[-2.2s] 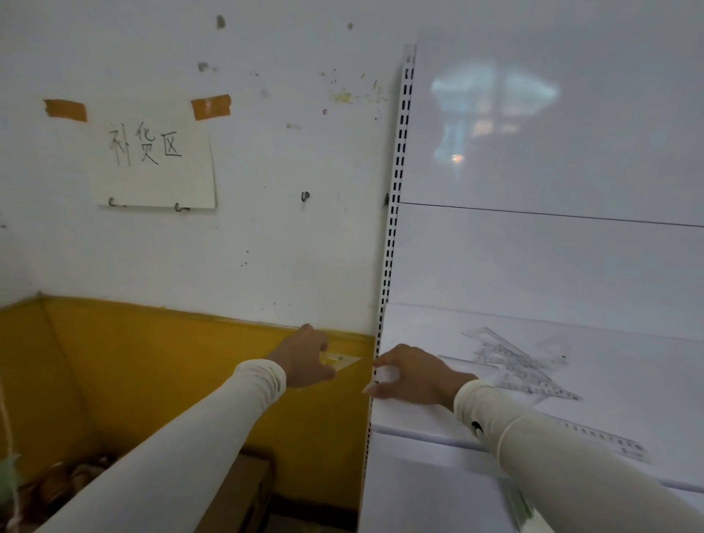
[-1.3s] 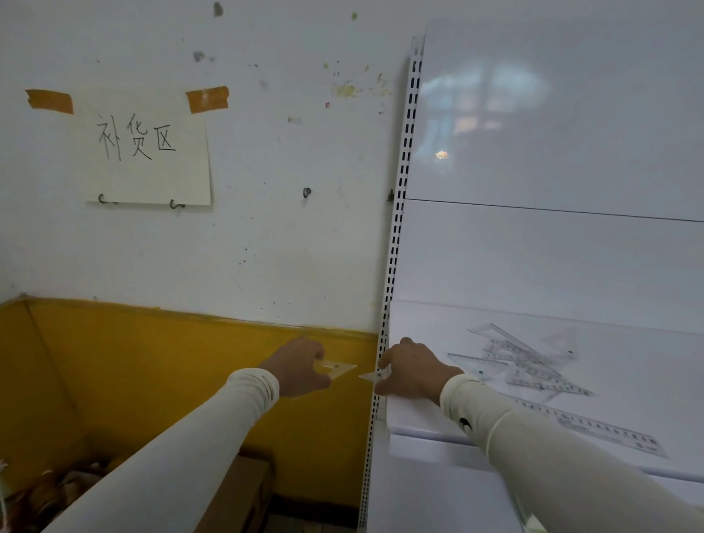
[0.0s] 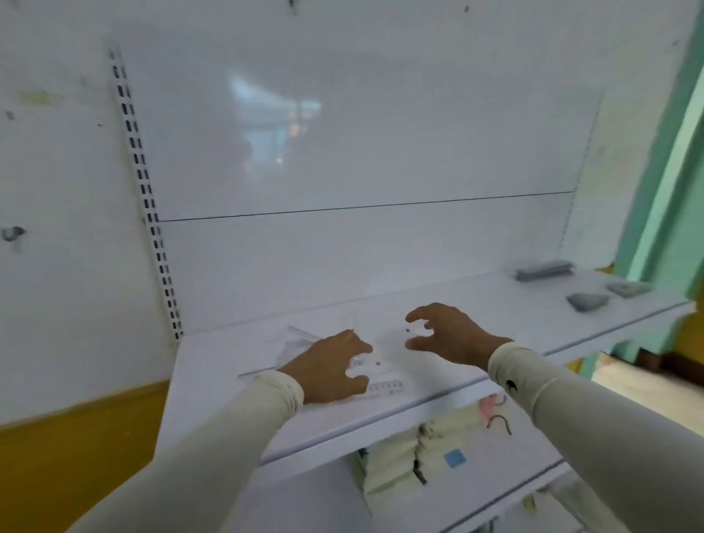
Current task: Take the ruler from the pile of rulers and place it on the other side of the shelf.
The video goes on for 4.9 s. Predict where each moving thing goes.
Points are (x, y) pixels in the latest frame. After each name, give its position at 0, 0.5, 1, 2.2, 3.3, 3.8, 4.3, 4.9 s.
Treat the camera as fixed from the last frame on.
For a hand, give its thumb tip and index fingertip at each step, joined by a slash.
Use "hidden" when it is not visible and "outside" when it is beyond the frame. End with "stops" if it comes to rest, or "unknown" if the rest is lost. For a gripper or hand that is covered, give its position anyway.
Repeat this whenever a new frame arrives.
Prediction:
small clear triangle ruler: (368, 366) (674, 380) outside (623, 260) (604, 295) (603, 300) hidden hidden
small clear triangle ruler: (415, 331) outside outside (634, 255) (602, 267) (600, 280) (591, 300) (599, 300)
left hand: (372, 375)/(375, 344) (670, 389)/(670, 363) outside (619, 268)/(605, 257) (599, 296)/(579, 286) (579, 307)/(544, 308) (588, 305)/(551, 310) (587, 304)/(550, 314)
right hand: (404, 344)/(405, 321) (699, 346)/(696, 325) outside (636, 260)/(621, 253) (606, 274)/(586, 266) (604, 289)/(578, 279) (596, 303)/(569, 296) (592, 285)/(567, 283)

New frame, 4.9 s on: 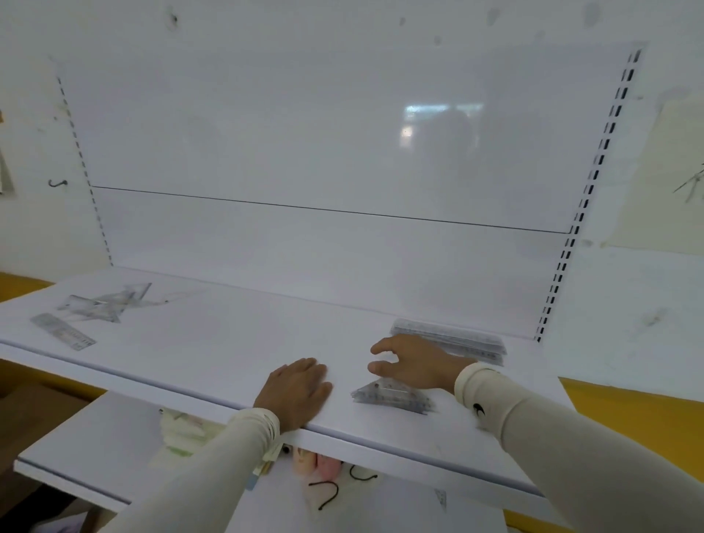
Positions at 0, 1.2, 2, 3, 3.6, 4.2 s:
small clear triangle ruler: hidden hidden hidden (78, 306) (82, 307) (78, 291)
left hand: (331, 380)/(322, 375) outside outside (83, 291)/(108, 284) (64, 312)/(97, 299) (61, 294)/(85, 280)
right hand: (368, 363)/(371, 350) outside outside (114, 280)/(140, 280) (112, 287)/(138, 287) (100, 299)/(131, 300)

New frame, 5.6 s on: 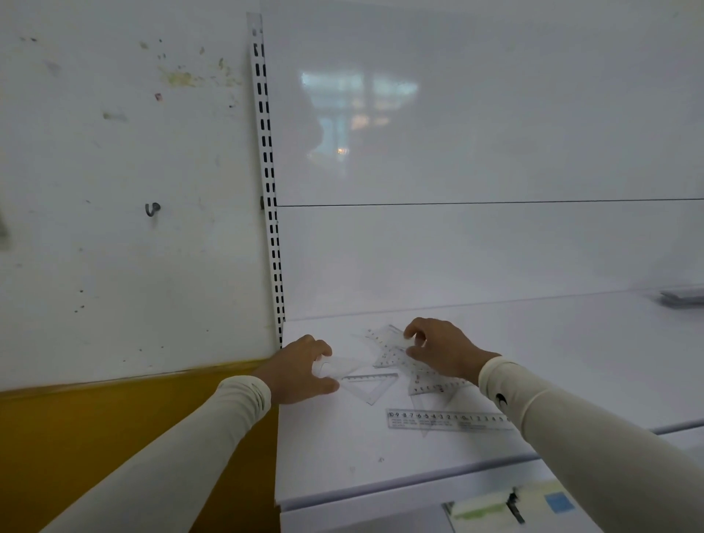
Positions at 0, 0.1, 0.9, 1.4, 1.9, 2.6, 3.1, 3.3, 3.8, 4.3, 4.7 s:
small clear triangle ruler: (336, 368) (337, 368) (334, 369) (328, 367) (311, 368) (303, 369) (300, 374) (300, 374) (408, 364) outside outside
clear set square: (391, 342) (389, 342) (395, 355) (392, 371) (364, 368) (357, 354) (350, 360) (350, 358) (456, 338) outside outside
left hand: (341, 379)/(335, 349) (342, 379)/(335, 350) (339, 380)/(332, 352) (333, 377)/(326, 348) (316, 379)/(308, 351) (308, 380)/(302, 352) (295, 387)/(293, 356) (297, 387)/(297, 356) (412, 380)/(411, 346) outside outside
right hand: (409, 346)/(406, 335) (407, 343)/(403, 333) (394, 359)/(420, 351) (403, 385)/(383, 358) (372, 374)/(365, 341) (360, 365)/(362, 339) (349, 370)/(374, 366) (353, 367)/(367, 343) (457, 349)/(470, 329) outside outside

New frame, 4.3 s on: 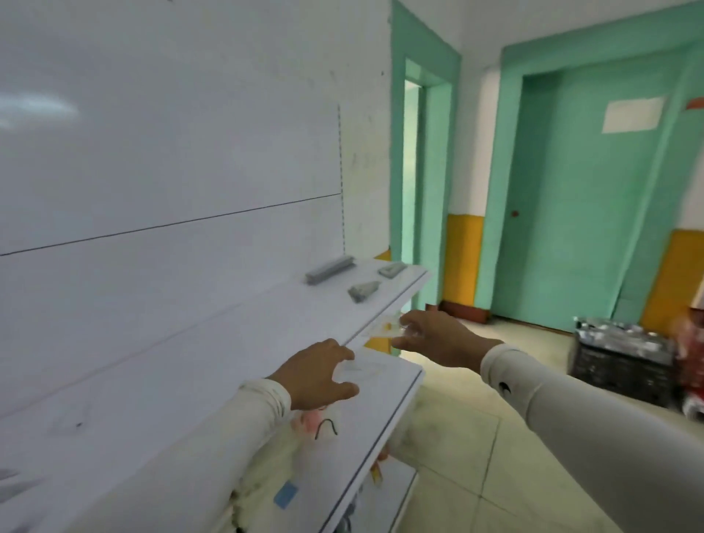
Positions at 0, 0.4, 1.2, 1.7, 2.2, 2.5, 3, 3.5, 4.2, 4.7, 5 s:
small clear triangle ruler: (354, 371) (474, 343) (494, 265) (456, 243) (403, 250) (388, 264) (389, 273) (384, 275) (381, 277) (376, 281) (376, 283)
clear set square: (388, 327) (502, 323) (517, 257) (463, 237) (403, 249) (392, 263) (389, 271) (400, 262) (405, 262) stops
left hand: (360, 383)/(356, 351) (478, 351)/(472, 329) (495, 267)/(493, 257) (458, 247)/(448, 239) (405, 255)/(388, 249) (390, 268)/(369, 261) (391, 279)/(374, 273) (384, 283)/(370, 281) (380, 282)/(361, 273) (376, 286)/(358, 278) (376, 288)/(357, 280)
right hand: (390, 341)/(401, 324) (508, 328)/(516, 318) (519, 255)/(526, 252) (470, 237)/(469, 234) (410, 251)/(399, 249) (398, 263)/(382, 262) (395, 271)/(383, 270) (397, 265)/(382, 259) (408, 290)/(389, 284) stops

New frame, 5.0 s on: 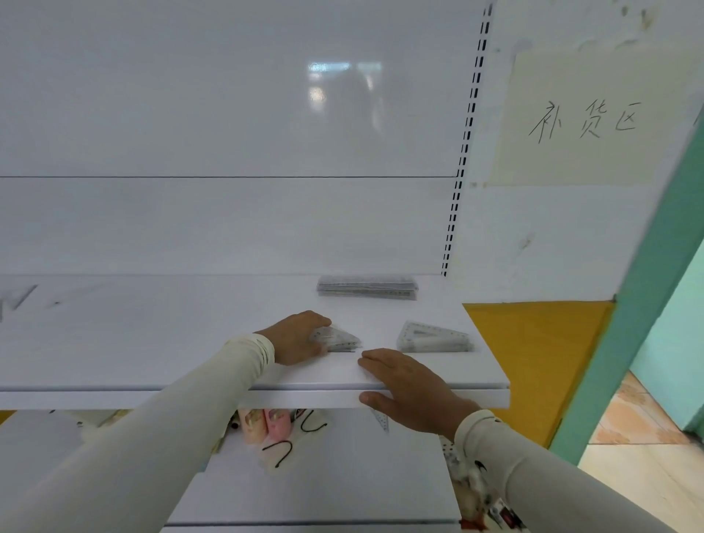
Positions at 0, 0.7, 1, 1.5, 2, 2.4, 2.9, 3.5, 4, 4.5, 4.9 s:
left hand: (328, 345)/(329, 319) (291, 341)/(274, 318) (192, 379)/(170, 359) outside outside outside outside outside outside outside outside
right hand: (361, 389)/(358, 355) (314, 305)/(313, 287) (192, 337)/(196, 318) outside outside outside outside outside/(27, 294) outside/(30, 288) outside/(29, 290) outside/(35, 293)

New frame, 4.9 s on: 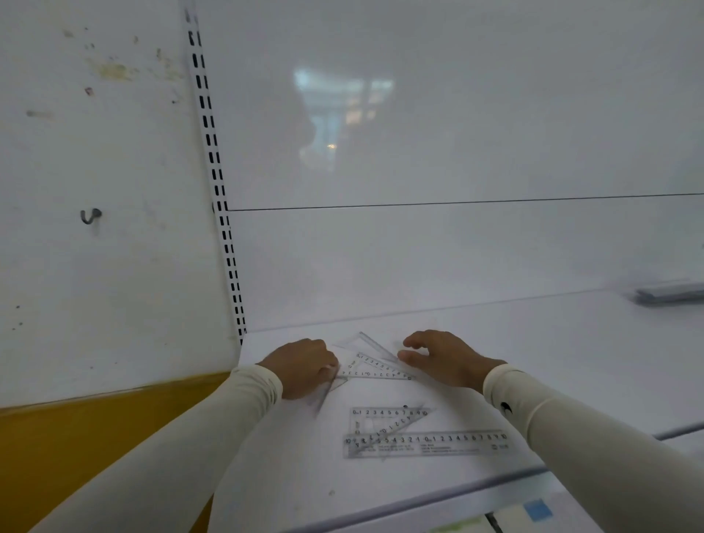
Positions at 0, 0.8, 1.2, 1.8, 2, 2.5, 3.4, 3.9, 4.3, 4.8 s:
clear set square: (332, 385) (318, 381) (316, 379) (285, 387) (284, 387) (286, 386) (341, 373) outside outside outside
clear set square: (370, 345) (353, 344) (359, 343) (343, 344) (342, 344) (337, 341) (397, 346) outside outside outside
left hand: (330, 363)/(319, 375) (305, 388)/(306, 366) (304, 386)/(292, 362) (271, 386)/(267, 362) (271, 387)/(269, 365) (274, 389)/(270, 365) (341, 386)/(333, 358) outside/(681, 412) outside outside
right hand: (399, 350)/(404, 340) (359, 349)/(364, 338) (378, 344)/(390, 330) (344, 357)/(364, 348) (348, 356)/(361, 344) (346, 346)/(354, 332) (398, 352)/(416, 337) outside outside outside

